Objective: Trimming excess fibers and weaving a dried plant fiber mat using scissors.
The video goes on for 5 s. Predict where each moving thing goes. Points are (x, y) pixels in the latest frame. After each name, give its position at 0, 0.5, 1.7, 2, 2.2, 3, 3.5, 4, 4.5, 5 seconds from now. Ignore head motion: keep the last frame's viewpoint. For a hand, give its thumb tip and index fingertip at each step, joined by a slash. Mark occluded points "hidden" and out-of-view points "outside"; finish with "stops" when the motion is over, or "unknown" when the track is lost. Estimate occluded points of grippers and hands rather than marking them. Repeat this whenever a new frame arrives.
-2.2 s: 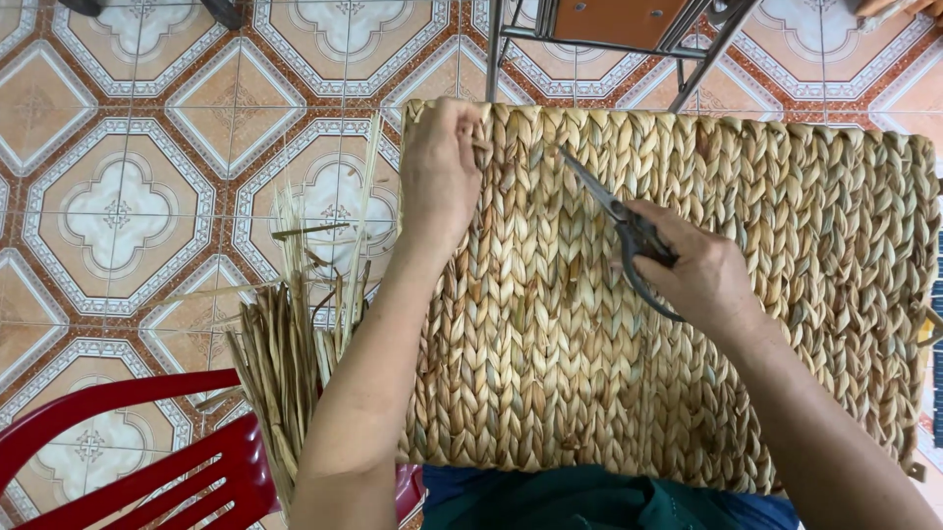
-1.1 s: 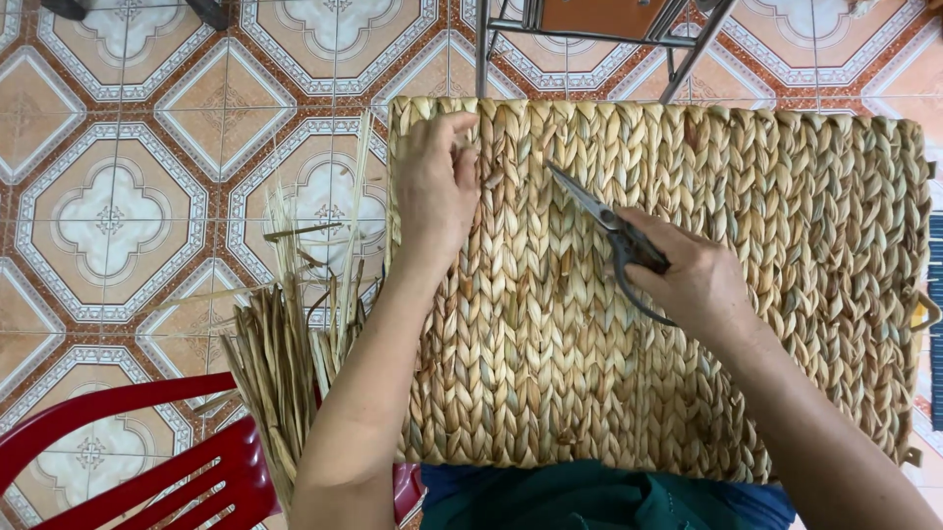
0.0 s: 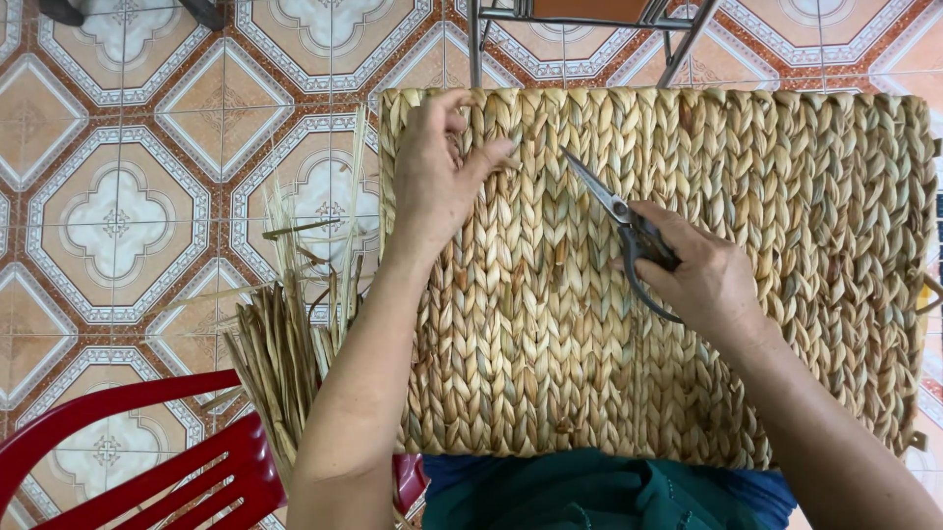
metal scissors with dark gray handles: (626, 221) (642, 240) (631, 264) (647, 269) (642, 274) (617, 270) (584, 317) (575, 326) (570, 307) (535, 298)
woven plant fiber mat: (648, 277) (613, 244) stops
left hand: (502, 140)/(476, 118) (488, 179)/(474, 157) (530, 201)/(522, 208) (550, 264)/(521, 244) (537, 258)/(521, 251) (474, 236)/(483, 229) (497, 289)/(485, 288) (493, 282)/(488, 280) (457, 268)/(444, 266) (461, 270)/(453, 268)
right hand: (628, 256)/(637, 206) (661, 279)/(659, 225) (650, 310)/(645, 251) (662, 311)/(662, 252) (657, 317)/(652, 256) (633, 312)/(624, 256) (609, 356)/(586, 293) (603, 368)/(577, 309) (591, 347)/(575, 285) (561, 338)/(539, 279)

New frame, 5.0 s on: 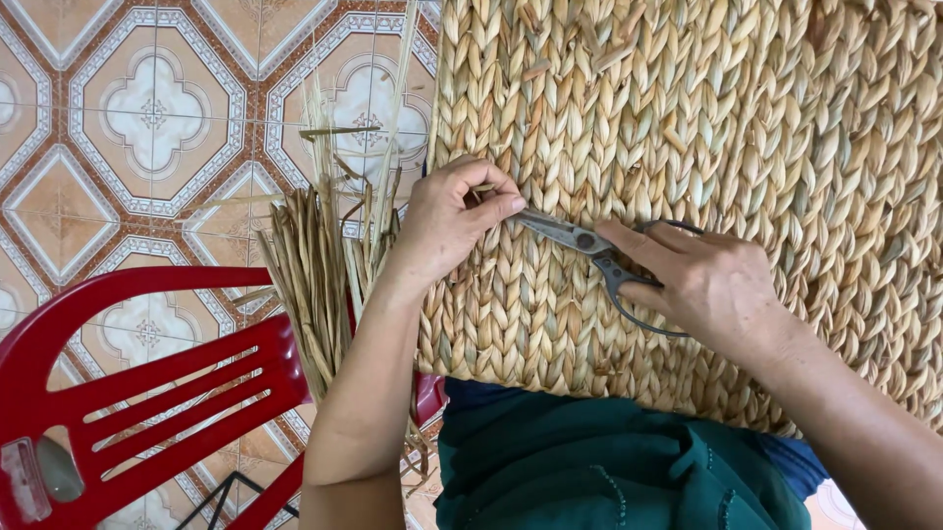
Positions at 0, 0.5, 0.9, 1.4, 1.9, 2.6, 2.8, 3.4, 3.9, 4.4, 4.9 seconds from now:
metal scissors with dark gray handles: (595, 246) (666, 255) (628, 291) (623, 278) (604, 264) (595, 247) (601, 249) (556, 244) (588, 252) (550, 287) (559, 291)
left hand: (522, 203)/(513, 200) (540, 234)/(520, 232) (537, 251)/(523, 249) (468, 200)/(470, 195) (491, 244)/(480, 235) (427, 187)/(410, 170) (485, 247)/(441, 220) (461, 221)/(453, 218) (476, 260)/(458, 256) (459, 264)/(446, 262) (412, 234)/(389, 210)
right hand: (616, 293)/(604, 225) (682, 298)/(682, 237) (651, 329)/(640, 264) (643, 324)/(631, 262) (627, 304)/(614, 238) (617, 288)/(599, 233) (623, 281)/(611, 225) (580, 287)/(562, 224) (612, 298)/(596, 232) (586, 327)/(548, 264) (593, 342)/(554, 269)

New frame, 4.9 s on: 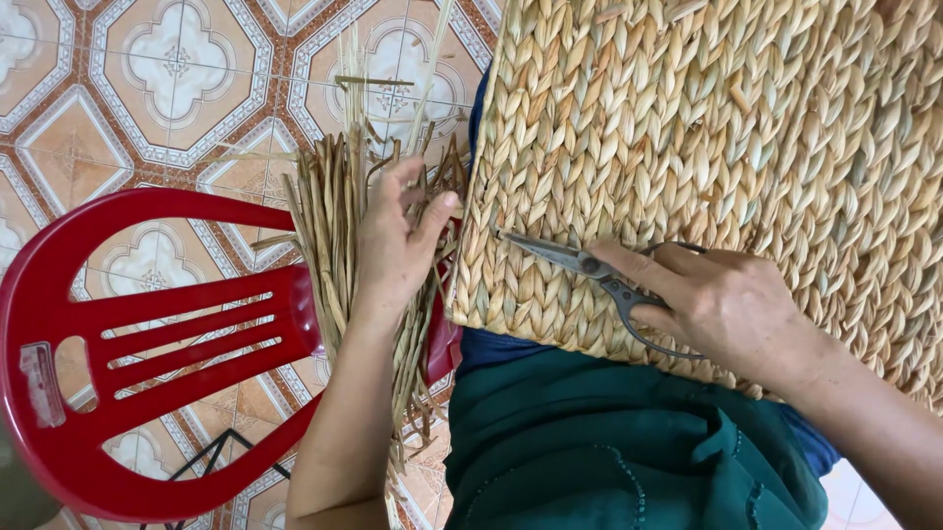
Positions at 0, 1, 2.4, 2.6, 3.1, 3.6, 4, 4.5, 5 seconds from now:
metal scissors with dark gray handles: (598, 271) (577, 263) (625, 244) (625, 244) (657, 259) (627, 248) (613, 243) (620, 240) (618, 261)
left hand: (450, 197)/(427, 170) (500, 221)/(495, 210) (534, 232)/(521, 220) (529, 223)/(518, 218) (519, 235)/(524, 231) (529, 235)/(520, 230) (536, 228)/(523, 215) (537, 230)/(524, 224) (516, 184)/(514, 178)
right hand: (627, 327)/(597, 248) (638, 302)/(583, 253) (652, 290)/(635, 225) (656, 290)/(635, 223) (686, 313)/(667, 238) (659, 290)/(634, 228) (647, 290)/(611, 223) (652, 288)/(620, 219) (647, 309)/(626, 243)

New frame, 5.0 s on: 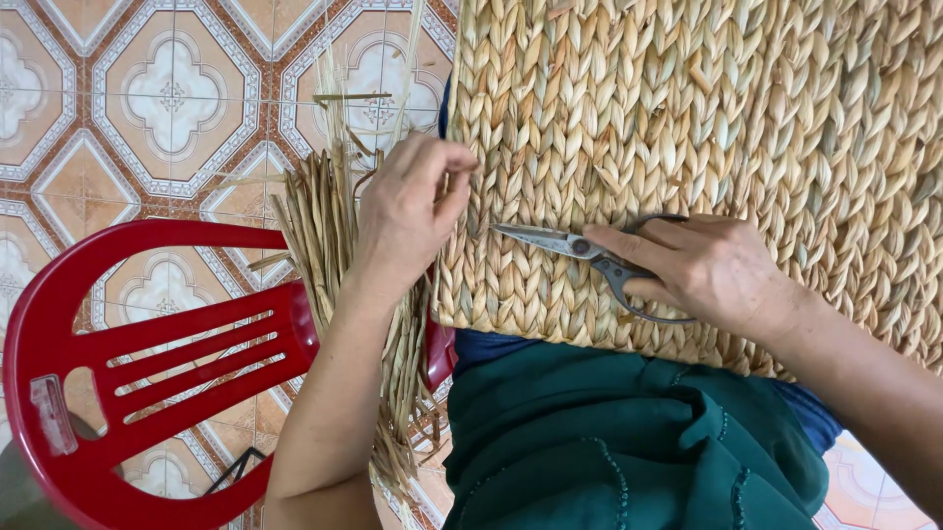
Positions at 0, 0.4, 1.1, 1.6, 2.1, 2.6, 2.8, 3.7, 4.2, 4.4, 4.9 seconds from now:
metal scissors with dark gray handles: (591, 250) (663, 246) (737, 280) (710, 340) (727, 324) (723, 314) (712, 308) (707, 346) (699, 344) (723, 332) (729, 258)
left hand: (479, 185)/(475, 179) (517, 210)/(522, 199) (612, 284)/(621, 258) (609, 306)/(607, 296) (598, 253)/(589, 245) (630, 281)/(619, 270) (629, 277)/(620, 268) (618, 308)/(610, 297) (620, 305)/(613, 297) (615, 244)/(608, 238) (647, 201)/(628, 198)
right hand: (626, 295)/(596, 231) (680, 301)/(670, 231) (761, 323)/(760, 259) (736, 392)/(709, 318) (740, 384)/(723, 306) (748, 369)/(728, 292) (738, 364)/(718, 290) (732, 397)/(697, 321) (727, 398)/(692, 320) (743, 376)/(721, 307) (747, 305)/(739, 233)

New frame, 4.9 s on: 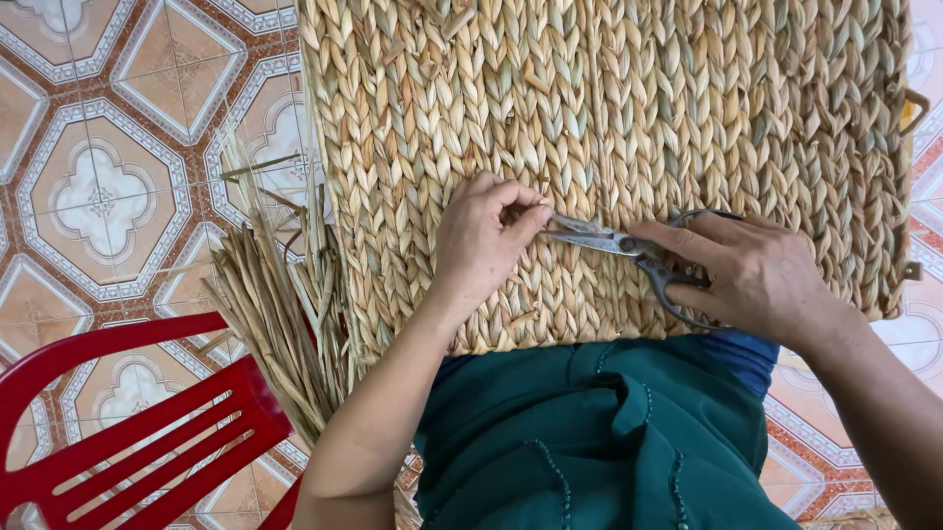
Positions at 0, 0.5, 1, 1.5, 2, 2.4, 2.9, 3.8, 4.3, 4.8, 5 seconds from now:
metal scissors with dark gray handles: (637, 247) (643, 239) (619, 205) (641, 199) (666, 228) (687, 261) (663, 297) outside outside outside (940, 129)
woven plant fiber mat: (604, 138) (604, 138) (604, 138) (604, 138) (604, 138) (604, 138) (604, 138) (620, 159) outside (604, 118) (605, 135)
left hand: (549, 213)/(532, 214) (518, 178)/(509, 162) (546, 173)/(535, 173) (513, 218)/(515, 198) (526, 241)/(553, 224) (559, 258)/(564, 257) (569, 268)/(563, 259) (338, 78)/(301, 71) (220, 11)/outside (283, 73)/(302, 63) (386, 92)/(315, 45)
right hand: (666, 287)/(636, 224) (662, 284)/(642, 227) (645, 251)/(628, 185) (660, 239)/(648, 183) (691, 270)/(678, 211) (714, 304)/(697, 246) (688, 337)/(659, 272) (912, 160)/outside unknown

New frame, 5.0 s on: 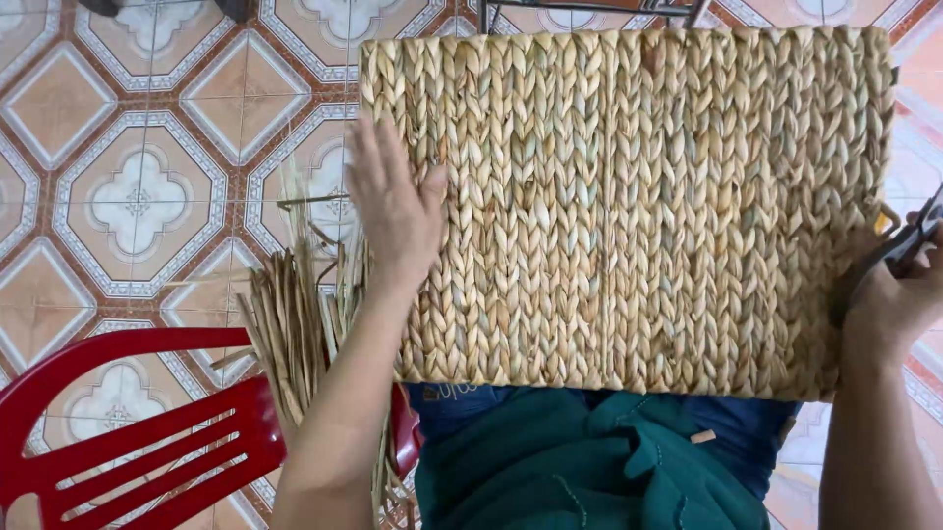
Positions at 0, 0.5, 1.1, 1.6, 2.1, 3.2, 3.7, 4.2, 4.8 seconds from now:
metal scissors with dark gray handles: (902, 247) (903, 312) outside outside outside (859, 299) (855, 291) (934, 321) (908, 231)
woven plant fiber mat: (616, 218) (631, 246) (629, 248) (615, 239) (618, 247) (626, 229) (626, 229) (619, 244) (677, 222)
left hand: (439, 162)/(386, 119) (539, 295)/(524, 239) (402, 113)/(386, 97) (664, 33)/outside (695, 81)/(667, 79) (752, 200)/(777, 190) (751, 191)/(773, 183) (835, 59)/(808, 66) outside/(911, 7)
right hand: (862, 242)/(894, 228) (899, 263)/(893, 272) (901, 304)/outside (892, 266)/outside (923, 273)/outside (851, 328)/(849, 274) (861, 303)/(832, 276) (889, 342)/(936, 310) (875, 280)/outside

